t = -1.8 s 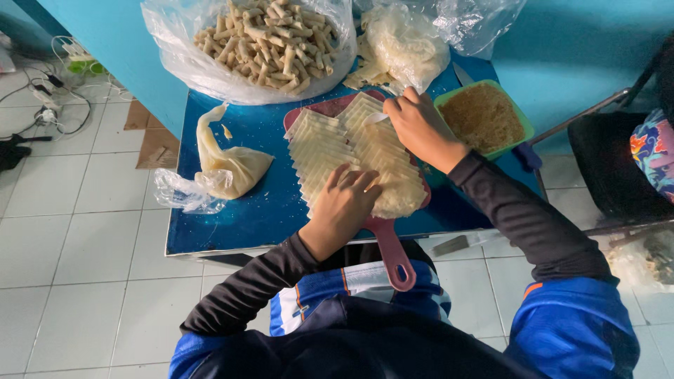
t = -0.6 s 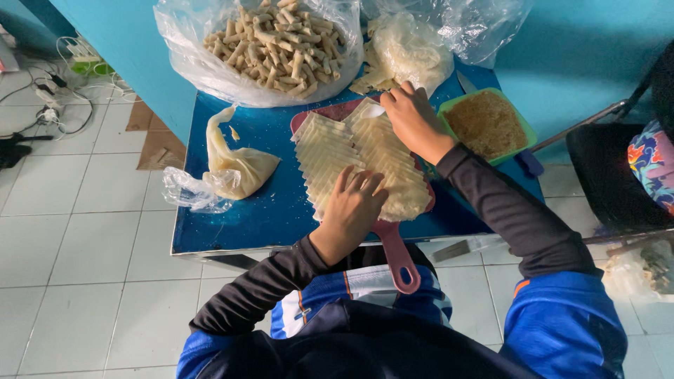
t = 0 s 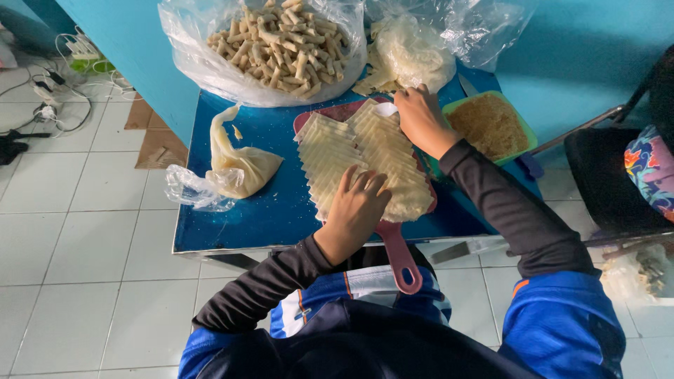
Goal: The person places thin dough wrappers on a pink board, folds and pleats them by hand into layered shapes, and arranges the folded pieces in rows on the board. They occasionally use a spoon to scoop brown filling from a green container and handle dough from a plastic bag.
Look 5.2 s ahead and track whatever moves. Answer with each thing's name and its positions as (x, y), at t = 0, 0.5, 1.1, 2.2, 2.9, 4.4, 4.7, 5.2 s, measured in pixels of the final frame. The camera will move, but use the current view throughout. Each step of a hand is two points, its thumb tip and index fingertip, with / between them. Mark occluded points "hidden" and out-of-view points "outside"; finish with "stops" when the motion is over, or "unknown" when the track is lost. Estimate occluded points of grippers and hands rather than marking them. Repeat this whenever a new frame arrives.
white plastic spoon: (392, 108) (386, 104) (387, 101) (389, 90) (298, 113) (257, 112) stops
left hand: (381, 203)/(386, 193) (380, 204)/(385, 194) (380, 205)/(385, 193) (382, 203)/(385, 192) (387, 216)/(387, 192) (374, 207)/(378, 189) (372, 208)/(371, 196) (394, 222)/(377, 212)
right hand: (405, 108)/(402, 105) (399, 104)/(392, 99) (389, 90)/(385, 89) (396, 82)/(388, 79) (307, 110)/(307, 107) (512, 122)/(521, 130) (503, 122)/(504, 129) (423, 184)/(426, 179)

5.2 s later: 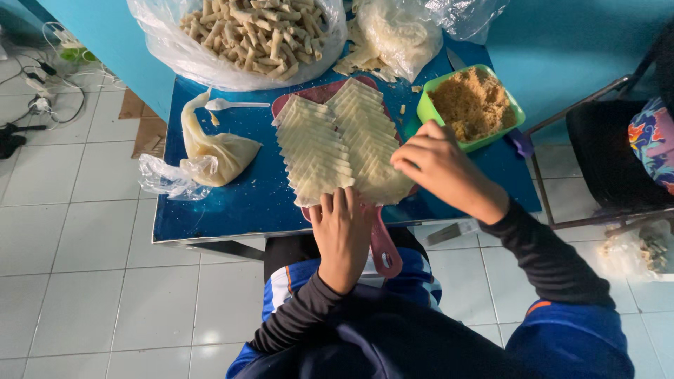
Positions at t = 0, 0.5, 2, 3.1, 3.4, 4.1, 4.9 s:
left hand: (372, 204)/(355, 195) (375, 202)/(357, 193) (389, 193)/(383, 186) (389, 198)/(381, 179) (389, 198)/(380, 178) (390, 204)/(381, 183) (389, 194)/(382, 186)
right hand: (397, 167)/(399, 162) (386, 197)/(380, 185) (408, 183)/(415, 178) (401, 189)/(402, 178) (406, 191)/(401, 185) (403, 200)/(393, 187) (399, 188)/(396, 177)

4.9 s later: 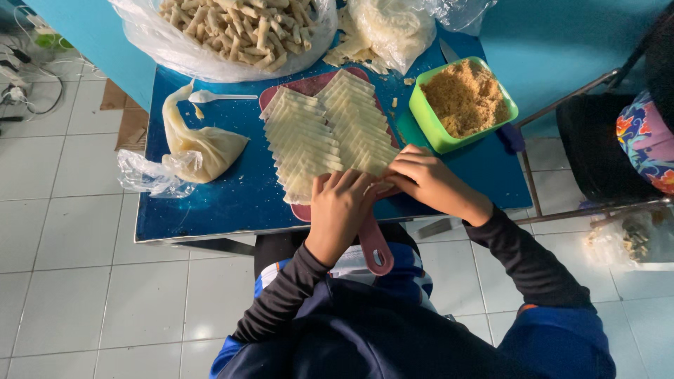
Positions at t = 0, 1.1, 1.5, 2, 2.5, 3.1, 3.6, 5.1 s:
thin dough wrapper: (379, 181) (384, 180) (382, 182) (381, 182) (380, 175) (376, 165) (365, 156) hidden
left hand: (379, 189)/(372, 181) (370, 196)/(380, 176) (374, 194)/(373, 177) (369, 188)/(373, 172) (366, 188)/(370, 170) (363, 183)/(365, 157) (366, 199)/(365, 177) (349, 194)/(342, 179)
right hand: (389, 183)/(386, 172) (393, 192)/(389, 179) (392, 188)/(390, 177) (391, 183)/(389, 175) (392, 180)/(388, 169) (391, 178)/(381, 161) (373, 158)/(368, 140) (445, 104)/(448, 105)

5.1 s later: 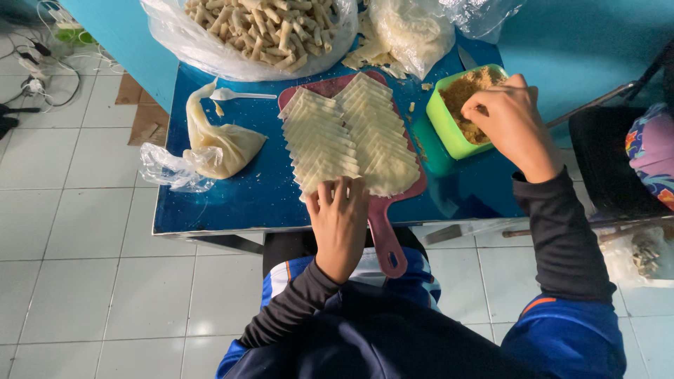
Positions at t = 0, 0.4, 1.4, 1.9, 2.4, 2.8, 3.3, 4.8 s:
left hand: (364, 196)/(358, 181) (377, 192)/(362, 177) (386, 191)/(360, 176) (388, 191)/(376, 175) (389, 193)/(376, 169) (391, 191)/(380, 171) (392, 187)/(380, 168) (389, 199)/(393, 177)
right hand: (464, 110)/(467, 111) (394, 174)/(393, 166) (401, 178)/(401, 172) (427, 164)/(420, 156) (475, 125)/(478, 126) (424, 161)/(425, 157) (402, 178)/(399, 168) (415, 176)/(421, 169)

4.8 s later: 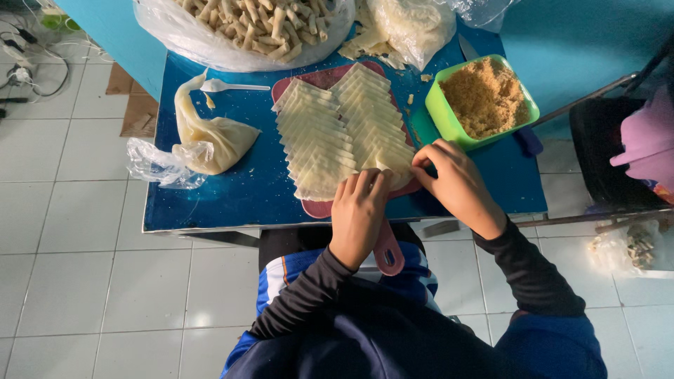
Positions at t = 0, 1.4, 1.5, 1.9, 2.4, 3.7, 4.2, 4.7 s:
thin dough wrapper: (396, 172) (392, 170) (389, 173) (393, 171) (393, 170) (390, 166) (387, 164) (382, 154)
left hand: (386, 193)/(389, 172) (383, 178)/(380, 171) (383, 175)/(380, 170) (383, 176)/(381, 170) (381, 179)/(382, 165) (374, 176)/(378, 159) (371, 175)/(375, 156) (368, 175)/(371, 142)
right hand: (412, 171)/(417, 164) (399, 185)/(395, 172) (399, 178)/(397, 167) (398, 177)/(399, 165) (399, 176)/(400, 166) (398, 167)/(395, 156) (396, 163)/(393, 152) (398, 161)/(384, 140)

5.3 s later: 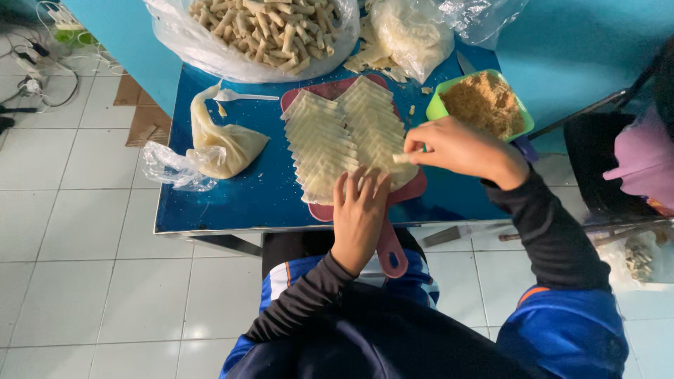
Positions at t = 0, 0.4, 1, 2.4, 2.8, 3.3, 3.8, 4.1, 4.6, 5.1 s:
thin dough wrapper: (404, 159) (427, 56) hidden hidden hidden hidden hidden hidden hidden hidden
left hand: (384, 197)/(386, 174) (381, 199)/(384, 179) (377, 196)/(382, 176) (391, 183)/(361, 164) (389, 182)/(358, 162) (386, 183)/(376, 169) (389, 185)/(387, 170) (391, 183)/(384, 164) (388, 194)/(381, 171) (386, 174)/(379, 171)
right hand: (403, 158)/(403, 148) (436, 62)/(440, 58) (468, 134)/(470, 133) (395, 175)/(392, 165) (395, 177)/(394, 167) (410, 165)/(411, 159) (411, 170)/(416, 163) (402, 174)/(404, 159) (406, 186)/(397, 173) (401, 176)/(397, 168)

